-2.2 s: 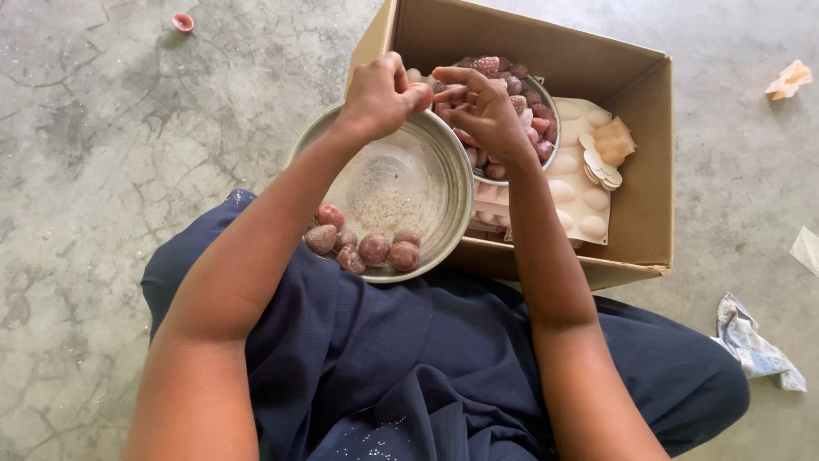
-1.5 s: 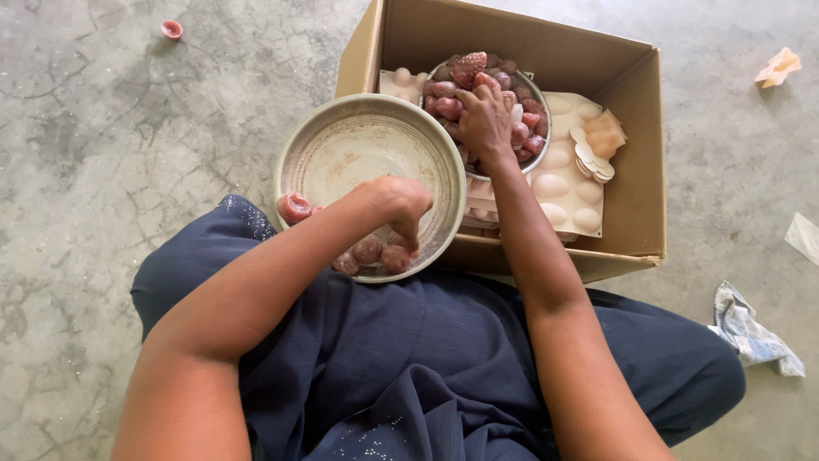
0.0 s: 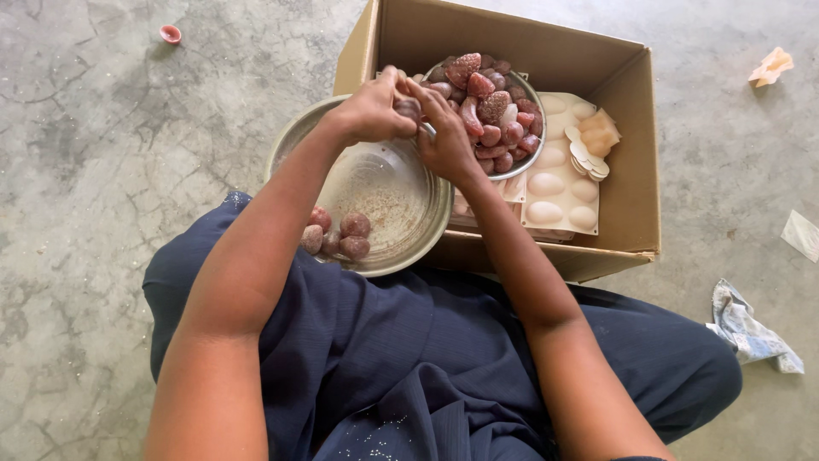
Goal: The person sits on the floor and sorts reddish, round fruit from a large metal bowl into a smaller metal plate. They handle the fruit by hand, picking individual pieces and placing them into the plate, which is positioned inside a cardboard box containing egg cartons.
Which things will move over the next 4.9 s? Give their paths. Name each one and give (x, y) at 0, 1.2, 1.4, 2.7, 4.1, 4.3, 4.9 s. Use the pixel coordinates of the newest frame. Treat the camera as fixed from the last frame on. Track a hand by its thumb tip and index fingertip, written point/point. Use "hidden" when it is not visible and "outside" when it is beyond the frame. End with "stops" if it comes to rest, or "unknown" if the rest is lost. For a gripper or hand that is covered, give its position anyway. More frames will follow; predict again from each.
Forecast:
left hand: (407, 129)/(405, 92) (431, 92)/(409, 86) (442, 128)/(420, 110) (374, 194)/(373, 182) (334, 155)/(341, 139) (337, 155)/(342, 139) (344, 161)/(349, 143)
right hand: (420, 127)/(406, 75) (419, 124)/(415, 81) (453, 92)/(464, 68) (457, 115)/(456, 117) (321, 254)/(297, 215) (314, 254)/(296, 212) (331, 226)/(323, 189)

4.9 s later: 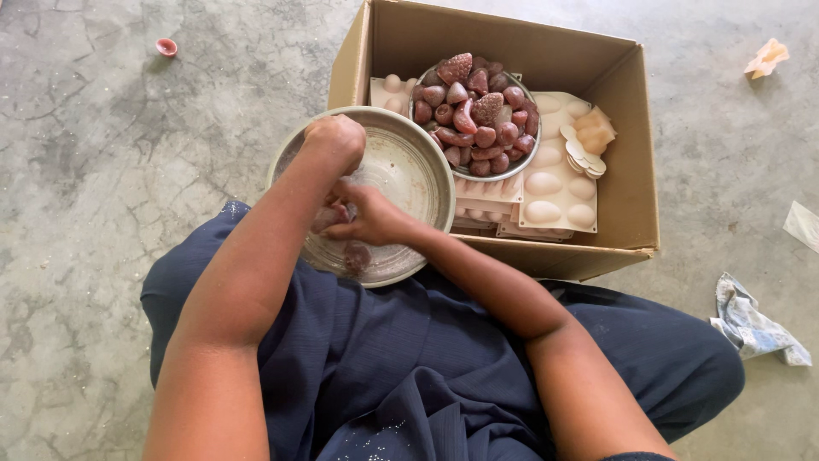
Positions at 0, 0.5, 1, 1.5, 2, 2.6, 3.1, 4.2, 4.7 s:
cup-shaped red fruit piece: (307, 211) (307, 211) hidden hidden hidden hidden hidden (414, 119) (402, 106)
left hand: (340, 170)/(345, 152) (381, 130)/(372, 148) (342, 220)/(335, 190) (346, 208)/(348, 193) (391, 159)/(383, 137) (395, 153)/(389, 127) (394, 159)/(392, 127) (424, 125)/(408, 113) (435, 92)/(412, 88)
right hand: (328, 235)/(320, 198) (444, 135)/(437, 110) (514, 123)/(522, 98) (523, 114)/(526, 98) (514, 117)/(516, 97) (521, 120)/(527, 98) (507, 111)/(518, 104) (529, 119)/(528, 117) (441, 129)/(433, 90)

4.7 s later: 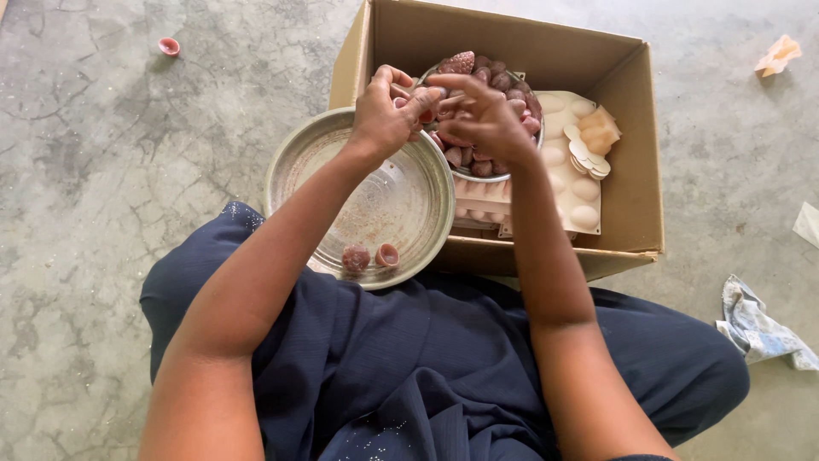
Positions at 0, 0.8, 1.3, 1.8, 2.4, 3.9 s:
bumpy round reddish fruit: (356, 259) (356, 259) (356, 259) (377, 214) (403, 160) hidden
small hollow pink fruit piece: (386, 256) (386, 256) (386, 256) (393, 199) (400, 128) hidden
cup-shaped red fruit piece: (402, 104) hidden hidden (489, 88) stops
left hand: (435, 89)/(413, 86) (412, 89)/(411, 98) (414, 213)/(397, 174) (396, 270)/(413, 262) (411, 162)/(402, 121) (403, 123)/(391, 103)
right hand: (442, 127)/(434, 88) (468, 89)/(466, 73) (473, 73)/(484, 57) (503, 96)/(508, 86) (404, 144)/(404, 114) (464, 114)/(473, 95)

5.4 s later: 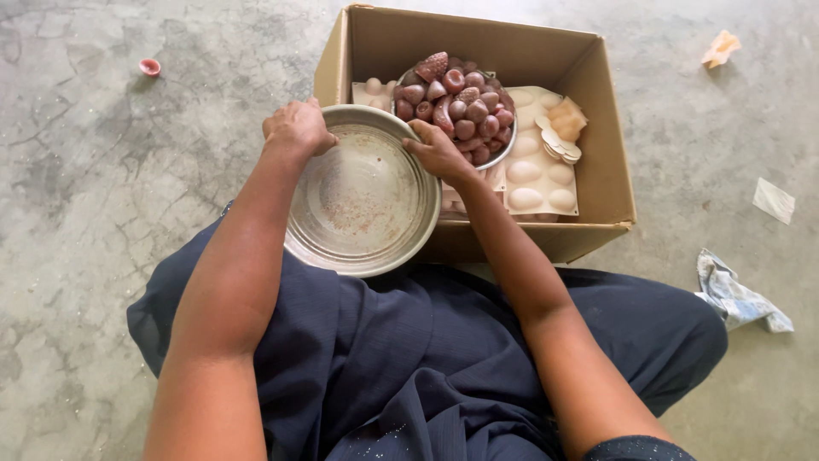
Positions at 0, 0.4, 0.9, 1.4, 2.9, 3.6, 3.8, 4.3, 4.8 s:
shallow metal plate: (354, 191) (451, 97) (621, 91) (620, 79) (599, 69) stops
metal bowl heaped with reddish fruit: (454, 113) (454, 113) (454, 113) (454, 113) (462, 132) (459, 127) (442, 118) (334, 186) (328, 204)
cup-shaped red fruit piece: (453, 81) (453, 81) (453, 81) (453, 81) (453, 81) (454, 90) (433, 73) (306, 154) (305, 175)
left hand: (339, 140)/(312, 109) (345, 70)/(291, 48) (369, 78)/(331, 45) (425, 96)/(408, 86) (425, 94)/(409, 100) (387, 67)/(398, 106) (361, 38)/(363, 72) (236, 103)/(232, 174) (260, 107)/(241, 159)
right hand: (399, 139)/(397, 137) (529, 113)/(523, 109) (613, 131)/(611, 127) (603, 112)/(599, 113) (529, 128)/(525, 130) (534, 109)/(526, 113) (525, 96)/(518, 100) (418, 138)/(414, 147) (404, 149)/(401, 151)

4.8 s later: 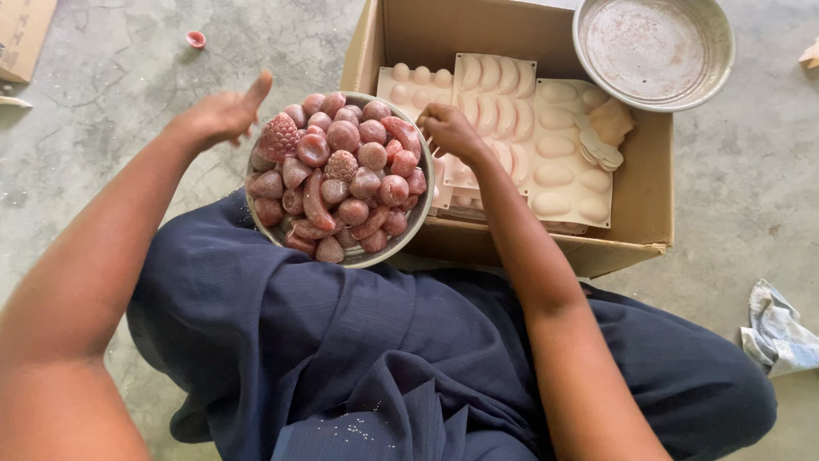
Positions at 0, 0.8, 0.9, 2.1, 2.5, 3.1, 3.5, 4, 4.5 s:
shallow metal plate: (653, 46) (647, 40) (640, 49) (479, 118) stops
round brownish-pink fruit: hidden hidden hidden hidden hidden (372, 142) (431, 109) hidden hidden
left hand: (267, 76)/(255, 129) (357, 105)/(330, 99) (357, 105)/(330, 98) (350, 100)/(321, 95) (364, 126)/(353, 103) (376, 156)/(377, 137) (434, 119)/(430, 105) (485, 116)/(478, 115) (480, 123)/(474, 110)
right hand: (419, 127)/(417, 129) (578, 94)/(592, 88) (581, 95)/(582, 97) (479, 107)/(480, 100) (463, 114)/(469, 87) (417, 144)/(419, 131) (506, 111)/(512, 100) (504, 110)/(501, 102) (498, 125)/(498, 106)

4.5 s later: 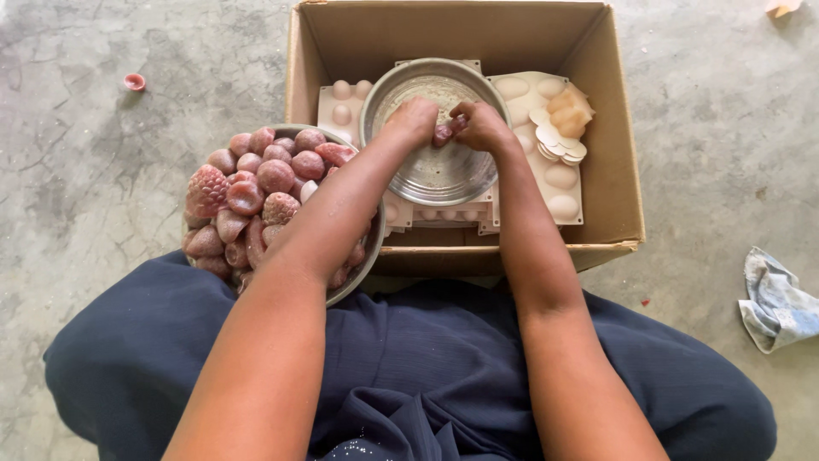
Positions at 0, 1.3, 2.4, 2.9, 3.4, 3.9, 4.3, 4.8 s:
round reddish fruit: hidden (301, 172) (455, 153) stops
round purplish-red fruit: hidden hidden hidden (371, 127) (425, 163) (436, 164) stops
left hand: (437, 138)/(429, 124) (306, 185)/(289, 166) (287, 189)/(286, 164) (369, 144)/(358, 113) (391, 148)/(377, 119) (406, 138)/(394, 108) (436, 116)/(448, 107) (421, 119)/(427, 111)
right hand: (458, 135)/(455, 115) (312, 176)/(291, 156) (448, 162)/(458, 132) (384, 131)/(383, 120) (425, 168)/(431, 154) (451, 109)/(465, 104) (470, 92)/(481, 91) (456, 107)/(459, 95)

